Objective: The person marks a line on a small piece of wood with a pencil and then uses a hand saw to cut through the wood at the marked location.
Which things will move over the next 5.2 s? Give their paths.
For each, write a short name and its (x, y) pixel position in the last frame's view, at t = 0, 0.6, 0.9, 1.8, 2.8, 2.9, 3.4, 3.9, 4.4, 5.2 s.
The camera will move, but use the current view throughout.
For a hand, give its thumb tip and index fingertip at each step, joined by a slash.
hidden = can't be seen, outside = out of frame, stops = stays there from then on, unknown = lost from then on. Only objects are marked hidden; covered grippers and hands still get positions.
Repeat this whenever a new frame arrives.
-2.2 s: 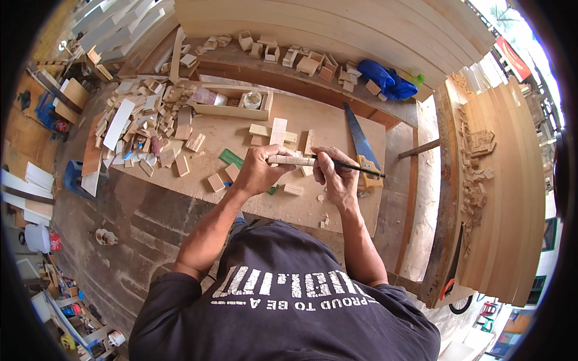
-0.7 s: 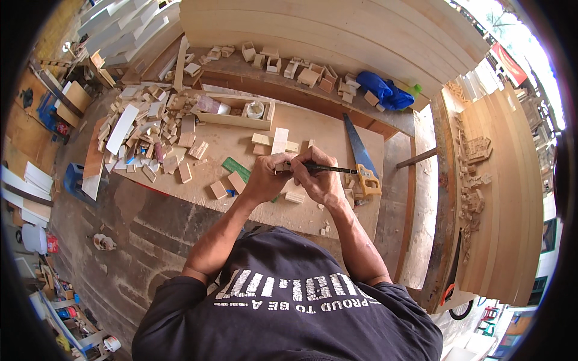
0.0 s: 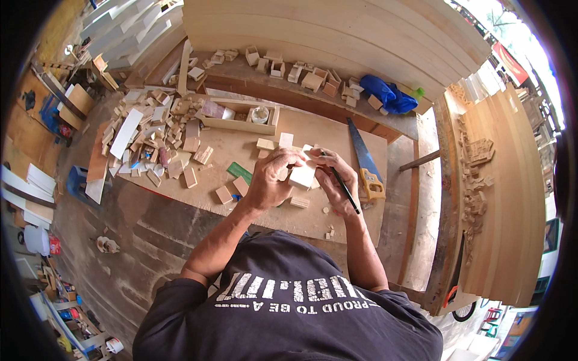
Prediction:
small pale wood block: (303, 172) (310, 142) (307, 137) (316, 141) (314, 143) (314, 143) (312, 144) (310, 143) (314, 146) (308, 147)
black pencil: (343, 187) (328, 174) (324, 173) (371, 176) (349, 154) (350, 154) (348, 153) (345, 152) (354, 156) (349, 156)
left hand: (300, 173)/(300, 161) (293, 165)/(282, 135) (284, 149)/(281, 122) (300, 140)/(301, 135) (314, 147)/(321, 140) (314, 148)/(322, 140) (311, 149)/(319, 140) (309, 150)/(316, 141) (309, 149)/(315, 141) (304, 151)/(310, 144)
right hand: (315, 172)/(315, 161) (312, 152)/(321, 149) (309, 149)/(322, 146) (356, 136)/(354, 134) (322, 141)/(327, 146) (323, 141)/(327, 146) (319, 143)/(325, 149) (317, 139)/(321, 145) (327, 143)/(331, 149) (321, 148)/(328, 153)

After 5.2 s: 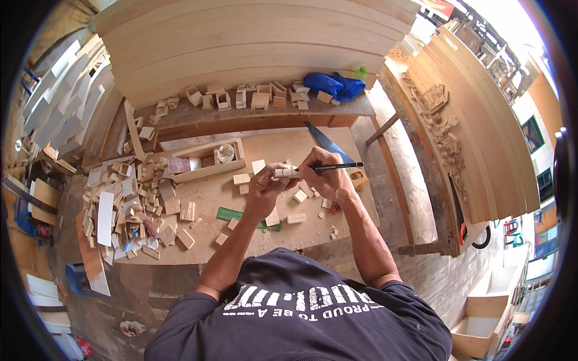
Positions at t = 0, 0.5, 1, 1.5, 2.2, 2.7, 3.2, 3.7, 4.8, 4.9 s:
small pale wood block: (289, 172) (285, 174) (282, 173) (283, 173) (280, 173) (280, 174) (279, 177) (289, 176) (273, 223) (269, 225)
black pencil: (331, 167) (324, 168) (322, 166) (322, 165) (319, 166) (319, 169) (317, 171) (344, 189) (310, 203) (308, 214)
left hand: (286, 177)/(289, 168) (283, 179)/(285, 169) (281, 177)/(284, 168) (281, 177)/(284, 169) (279, 178)/(282, 169) (279, 179)/(282, 169) (279, 181)/(281, 171) (279, 183)/(279, 175) (278, 229)/(266, 221) (275, 231)/(262, 222)
right hand: (302, 170)/(310, 171) (298, 172)/(306, 172) (297, 169)/(304, 170) (296, 170)/(303, 170) (291, 171)/(299, 171) (292, 171)/(301, 171) (293, 175)/(299, 174) (322, 176)/(313, 165) (310, 219)/(314, 218) (313, 225)/(320, 223)

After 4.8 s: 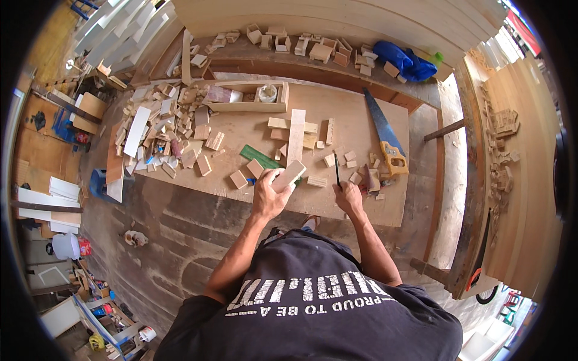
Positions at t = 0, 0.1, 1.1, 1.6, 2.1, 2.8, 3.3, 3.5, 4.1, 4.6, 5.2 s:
small pale wood block: (288, 176) (283, 177) (307, 179) (324, 173) (312, 188) (311, 188) (349, 211) (369, 212) (382, 216) stops
black pencil: (337, 171) (332, 183) stops
hand saw with yellow handle: (385, 132) (385, 132) (385, 132) (385, 132) (392, 124) (396, 235) (378, 248) (388, 250) (395, 238) (385, 245) (386, 244)
left hand: (290, 185)/(282, 172) (286, 185)/(278, 172) (306, 187)/(306, 180) (324, 184)/(318, 174) (315, 194)/(305, 187) (308, 197)/(310, 184) (351, 219)/(354, 211) (369, 218)/(372, 213) (387, 214)/(383, 210) stops
right hand: (333, 188)/(338, 190) (334, 196)/(342, 197) (376, 227)/(383, 218) (390, 175)/(387, 162) (398, 151)/(402, 134) (394, 266)/(402, 258) (369, 285)/(376, 278) (372, 286)/(380, 279) (383, 270)/(390, 263) (370, 276)/(381, 270) (370, 280)/(379, 274)

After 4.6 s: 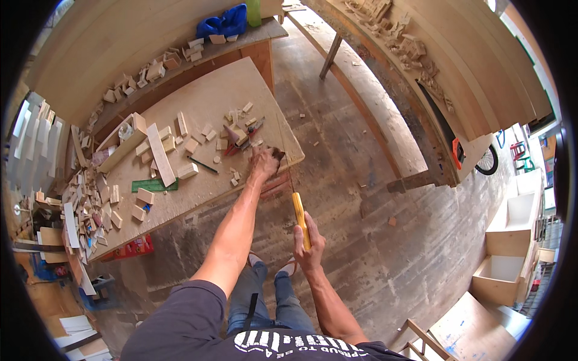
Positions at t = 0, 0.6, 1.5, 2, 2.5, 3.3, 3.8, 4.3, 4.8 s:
hand saw with yellow handle: (292, 183) (295, 182) (293, 175) (316, 182) (289, 154) (300, 185) (302, 163) (286, 152) (302, 194)
right hand: (299, 227)/(308, 212) (306, 232)/(312, 218) (306, 225)/(312, 211) (335, 236)/(338, 221) (307, 196)/(311, 183) (323, 235)/(325, 221) (323, 210)/(327, 197) (304, 193)/(308, 178) (323, 244)/(325, 229)

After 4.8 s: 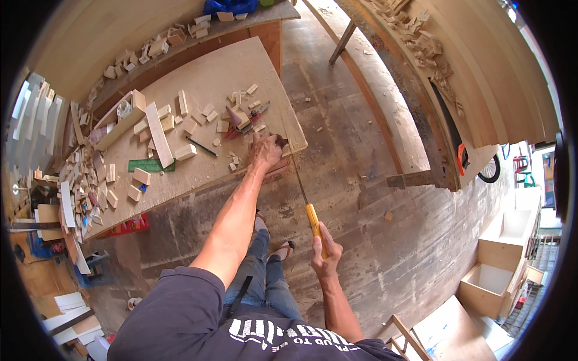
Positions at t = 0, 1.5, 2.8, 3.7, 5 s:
hand saw with yellow handle: (301, 185) (324, 214) (283, 159) (284, 142) (288, 182)
right hand: (318, 238)/(322, 223) (334, 264)/(340, 247) (287, 201)/(294, 186) (296, 189)/(302, 173) (302, 230)/(307, 216)

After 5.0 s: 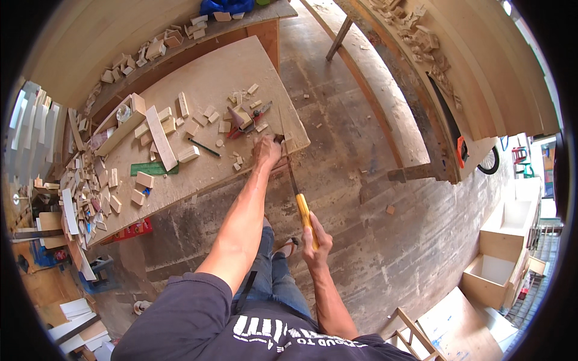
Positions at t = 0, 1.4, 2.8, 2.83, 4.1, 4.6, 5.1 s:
small pale wood block: (282, 147) (282, 149) (214, 171) (208, 169) (174, 141) (153, 139) (148, 150)
hand saw with yellow handle: (294, 180) (294, 195) (297, 118) (293, 116) (275, 112) stops
left hand: (277, 141)/(278, 139) (280, 139)/(282, 140) (215, 173)/(217, 161) (208, 172)/(212, 161) (171, 147)/(172, 134) (152, 143)/(157, 133) (148, 152)/(148, 152)
right hand: (308, 228)/(313, 213) (305, 244)/(311, 228) (281, 157)/(290, 139) (277, 154)/(285, 136) (183, 130)/(184, 130) (162, 131)/(165, 129) (149, 149)/(154, 141)

